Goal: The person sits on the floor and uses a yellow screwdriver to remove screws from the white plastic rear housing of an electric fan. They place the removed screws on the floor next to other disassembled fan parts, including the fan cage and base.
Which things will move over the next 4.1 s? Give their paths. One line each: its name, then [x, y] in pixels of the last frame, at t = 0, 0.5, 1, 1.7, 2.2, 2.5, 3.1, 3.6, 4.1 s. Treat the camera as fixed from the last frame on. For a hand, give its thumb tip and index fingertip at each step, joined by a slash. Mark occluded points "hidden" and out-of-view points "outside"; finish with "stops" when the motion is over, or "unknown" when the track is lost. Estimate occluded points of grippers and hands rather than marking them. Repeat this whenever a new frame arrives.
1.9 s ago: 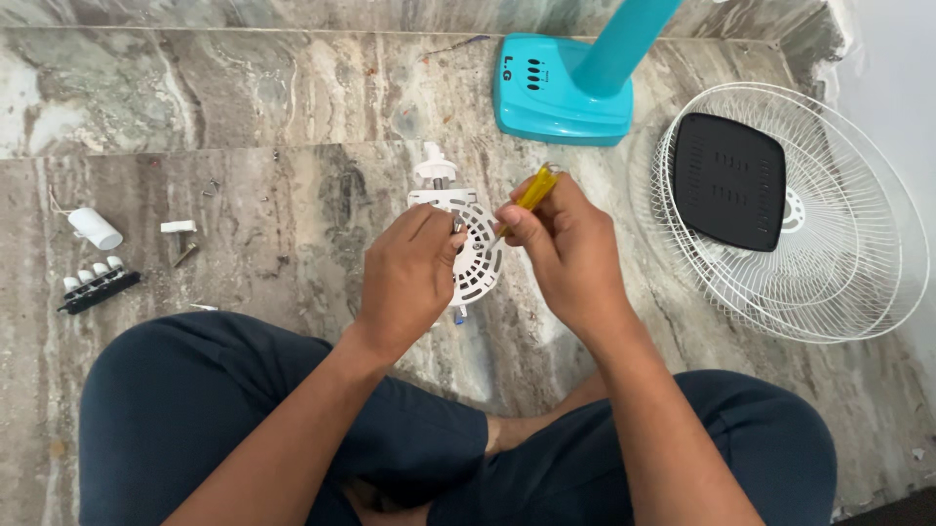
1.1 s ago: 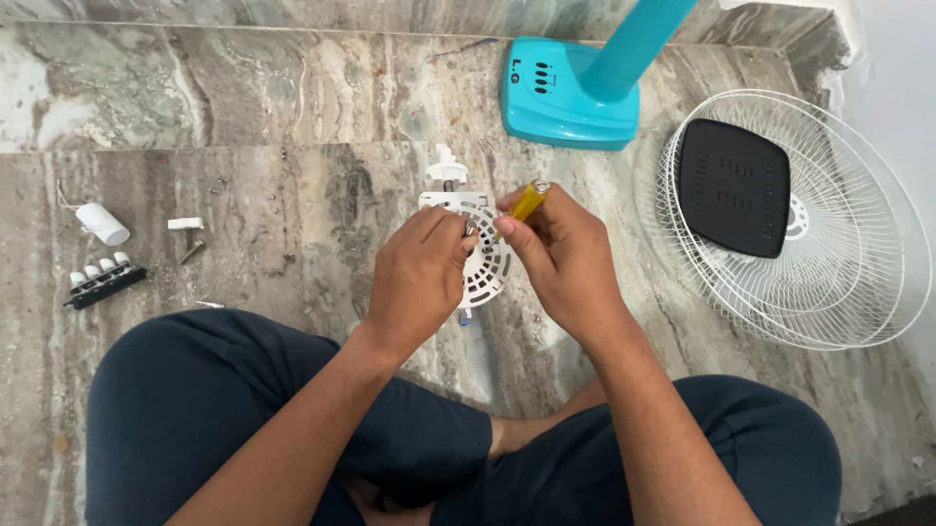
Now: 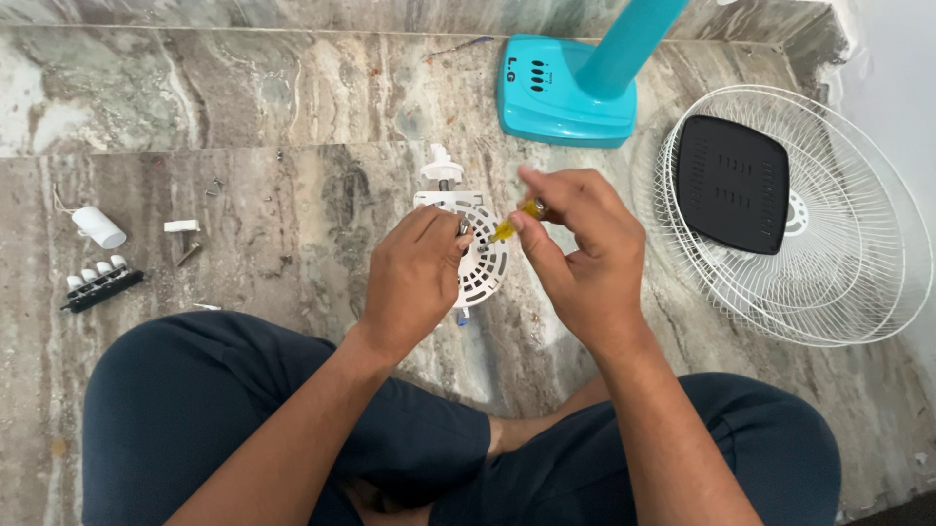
yellow screwdriver: [513, 222] [515, 219] [520, 220] [514, 247] [510, 246] [508, 249] [506, 248] [509, 251] [510, 255]
right hand: [518, 219]/[523, 174] [505, 218]/[513, 167] [537, 225]/[531, 171] [479, 259]/[497, 258] [492, 260]/[488, 243] [480, 259]/[491, 253] [479, 262]/[490, 249] [480, 257]/[492, 248] [484, 264]/[492, 245]

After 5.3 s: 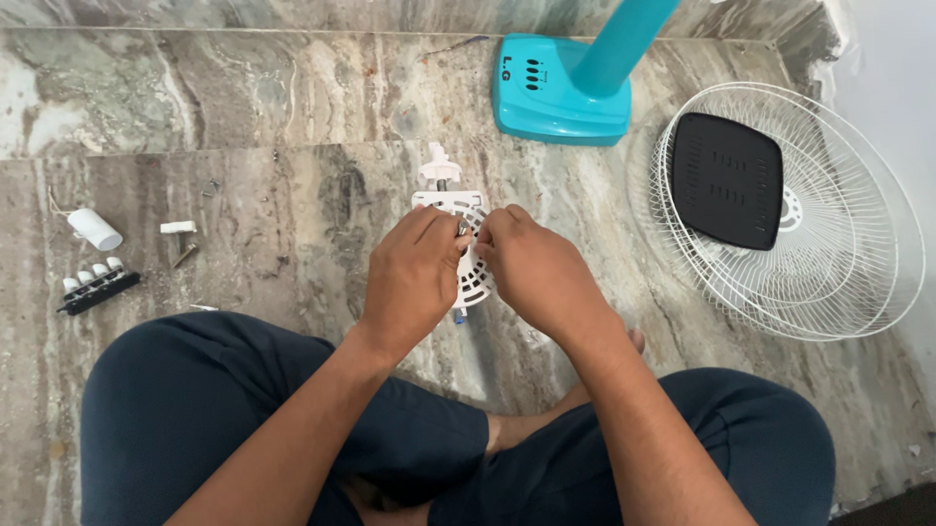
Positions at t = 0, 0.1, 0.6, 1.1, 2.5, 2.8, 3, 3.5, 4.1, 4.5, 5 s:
yellow screwdriver: hidden hidden [545, 274] [526, 284] [465, 217] [463, 212] [465, 218] [477, 233] [567, 226] [551, 197] [535, 202]
white fan motor housing: [459, 254] [459, 254] [454, 244] [637, 285] [637, 285] [637, 285] [637, 285] [637, 285] [461, 237] [460, 235] [450, 247]
small metal screw: hidden hidden [510, 210] [477, 217] [423, 233] [424, 228] [424, 233] hidden hidden hidden hidden
left hand: [469, 235]/[457, 232] [468, 234]/[457, 234] [472, 237]/[459, 185] [475, 230]/[471, 215] [419, 243]/[426, 232] [419, 241]/[423, 229] [410, 247]/[424, 223] [382, 185]/[390, 166] [460, 220]/[462, 195] [470, 226]/[459, 200] [461, 244]/[460, 230]
right hand: [480, 248]/[493, 246] [481, 250]/[494, 244] [524, 203]/[517, 212] [492, 222]/[482, 223] [430, 235]/[457, 218] [434, 232]/[450, 218] [438, 232]/[449, 219] [459, 164]/[451, 177] [588, 173]/[577, 187] [548, 192]/[588, 138] [519, 207]/[546, 156]

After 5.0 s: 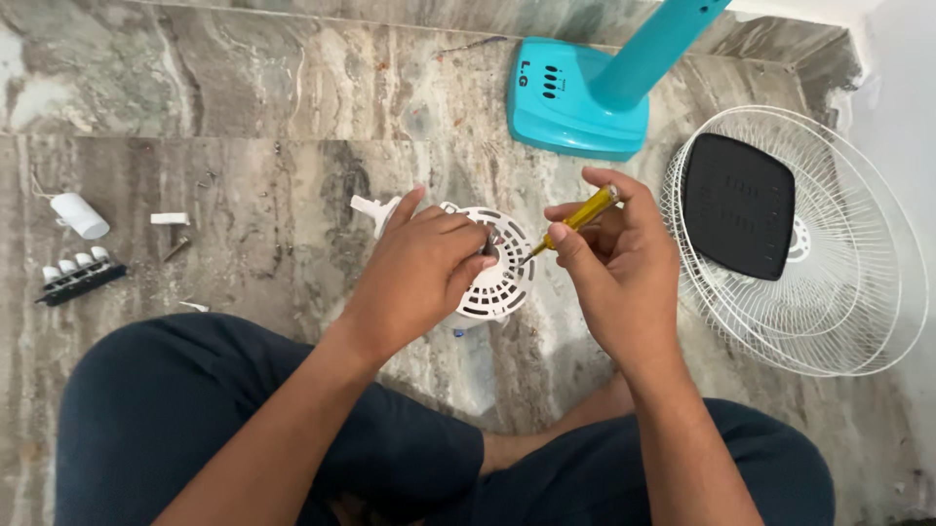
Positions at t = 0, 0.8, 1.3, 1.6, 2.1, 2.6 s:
yellow screwdriver: [570, 224] [570, 221] [563, 222] [561, 223] [555, 223] [538, 223]
left hand: [488, 261]/[487, 246] [493, 258]/[486, 245] [492, 252]/[499, 235] [485, 252]/[484, 227] stops
right hand: [554, 229]/[585, 176] [555, 224]/[588, 182] [551, 226]/[579, 187] [551, 226]/[579, 188] [541, 224]/[574, 194] [519, 233]/[544, 196]

